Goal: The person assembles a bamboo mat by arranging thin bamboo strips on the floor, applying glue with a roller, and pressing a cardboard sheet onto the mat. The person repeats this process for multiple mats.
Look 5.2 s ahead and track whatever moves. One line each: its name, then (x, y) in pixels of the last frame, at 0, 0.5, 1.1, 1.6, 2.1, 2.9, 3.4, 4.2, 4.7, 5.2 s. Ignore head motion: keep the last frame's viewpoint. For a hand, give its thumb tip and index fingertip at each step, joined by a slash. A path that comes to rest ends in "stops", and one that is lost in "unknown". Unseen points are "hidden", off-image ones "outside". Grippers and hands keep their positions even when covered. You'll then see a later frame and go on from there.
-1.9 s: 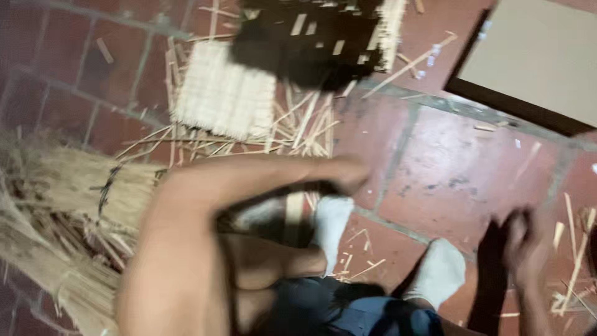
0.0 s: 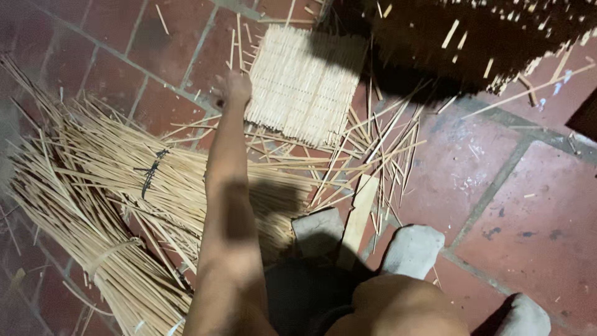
woven bamboo mat: (304, 86) (289, 76) (490, 194) (478, 238) (524, 251) (559, 259) (567, 265) stops
left hand: (250, 76)/(241, 69) (235, 86)/(227, 85) (368, 215)/(371, 205) (417, 207)/(417, 205) (447, 217)/(457, 209) (466, 233)/(465, 211) (485, 253)/(494, 232) (541, 326)/(579, 309) (547, 328)/(589, 306) (529, 318)/(567, 291)

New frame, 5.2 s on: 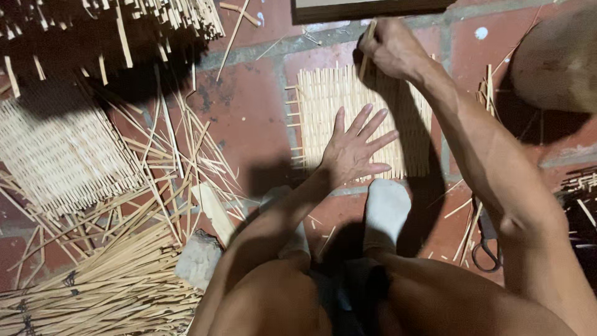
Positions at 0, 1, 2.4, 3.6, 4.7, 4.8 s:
short flat bamboo stick: (367, 49) (327, 52) (424, 31) (468, 79) (387, 191) (375, 188)
left hand: (388, 171)/(397, 131) (376, 169)/(370, 136) (387, 167)/(392, 132) (391, 166)/(403, 138) (390, 144)/(411, 120) (383, 146)/(401, 121)
right hand: (366, 34)/(370, 38) (325, 42)/(331, 47) (420, 18)/(419, 25) (467, 82)/(468, 71) (389, 199)/(392, 201) (379, 196)/(383, 199)

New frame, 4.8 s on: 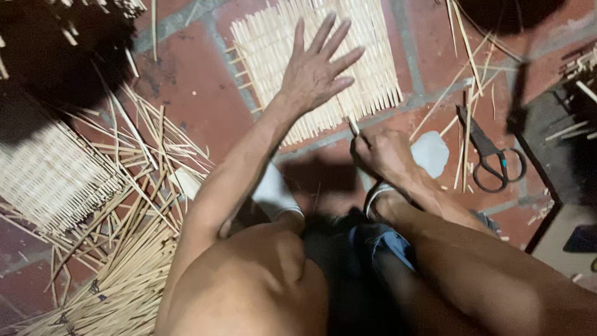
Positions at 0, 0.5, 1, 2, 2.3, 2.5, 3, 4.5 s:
short flat bamboo stick: (355, 131) (355, 129) (336, 132) (319, 146) (322, 145) (318, 144) (302, 152) (416, 124)
left hand: (352, 82)/(363, 49) (354, 86)/(365, 52) (344, 78)/(345, 32) (333, 80)/(325, 29) (334, 83)/(326, 32) (336, 83)/(329, 31) (332, 84)/(325, 34) (305, 119)/(275, 74)
right hand: (361, 138)/(367, 140) (358, 132)/(363, 133) (346, 137)/(348, 133) (333, 146)/(336, 145) (333, 142)/(335, 145) (331, 142)/(332, 145) (312, 153)/(317, 155) (376, 51)/(393, 28)

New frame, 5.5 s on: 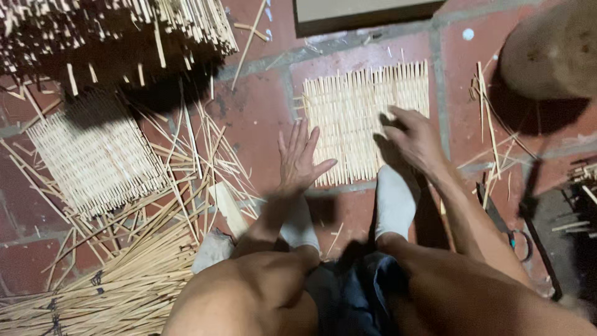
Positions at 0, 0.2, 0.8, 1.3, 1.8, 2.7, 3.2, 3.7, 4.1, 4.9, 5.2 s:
left hand: (333, 163)/(315, 127) (322, 153)/(310, 130) (328, 149)/(314, 124) (332, 153)/(320, 135) (335, 153)/(324, 138) (336, 153)/(325, 129) (322, 141)/(325, 124) (319, 149)/(321, 131) (322, 164)/(318, 133) (320, 171)/(310, 135) (292, 164)/(293, 152)
right hand: (394, 131)/(398, 111) (524, 140)/(544, 122) (343, 99)/(347, 95) (317, 91)/(321, 91) (315, 87)/(319, 84) (317, 65)/(312, 68) (328, 167)/(324, 165) (320, 183)/(318, 170) (321, 200)/(323, 188) (415, 129)/(428, 106) (489, 144)/(493, 128)

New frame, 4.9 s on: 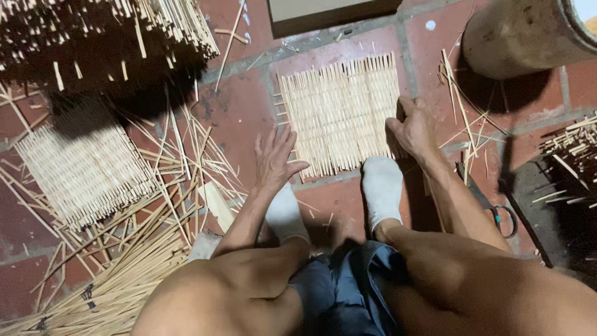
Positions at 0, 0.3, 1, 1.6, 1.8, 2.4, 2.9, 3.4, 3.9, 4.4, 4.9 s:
left hand: (306, 167)/(293, 132) (279, 162)/(278, 151) (287, 207)/(279, 206) (305, 196)/(299, 195) (305, 196)/(300, 194) (307, 195)/(300, 195) (318, 204)/(308, 199) (323, 194)/(311, 195) (321, 188)/(315, 185) (325, 194)/(315, 196) (326, 194)/(312, 194)
right hand: (391, 120)/(402, 97) (458, 123)/(459, 108) outside outside outside outside outside outside/(591, 6) outside outside outside

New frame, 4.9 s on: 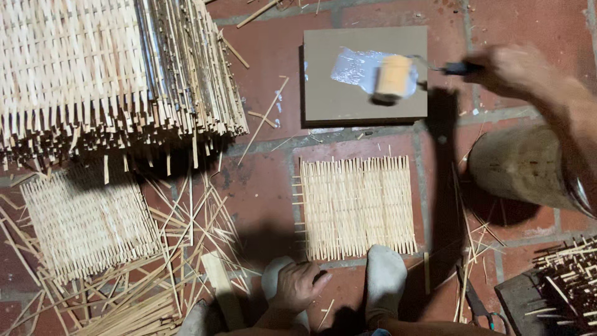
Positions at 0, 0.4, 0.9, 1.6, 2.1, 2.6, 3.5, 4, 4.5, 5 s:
glue roller with black handle: (420, 72) (375, 71) (350, 46) (377, 35) (464, 30) (330, 25) (408, 65) (424, 80) (389, 86) (454, 84)
left hand: (329, 276)/(315, 274) (329, 275)/(316, 272) (326, 272)/(315, 273) (327, 279)/(315, 279) (322, 279)/(315, 281) (359, 242)/(353, 212) (357, 240)/(354, 213) stops
right hand: (463, 77)/(462, 63) (424, 72)/(425, 64) (390, 64)/(400, 57) (416, 61)/(420, 46) (496, 48)/(503, 34) (372, 36)/(376, 27) (448, 65)/(450, 59) (474, 75)/(472, 66) (434, 86)/(437, 79) (502, 78)/(501, 65)

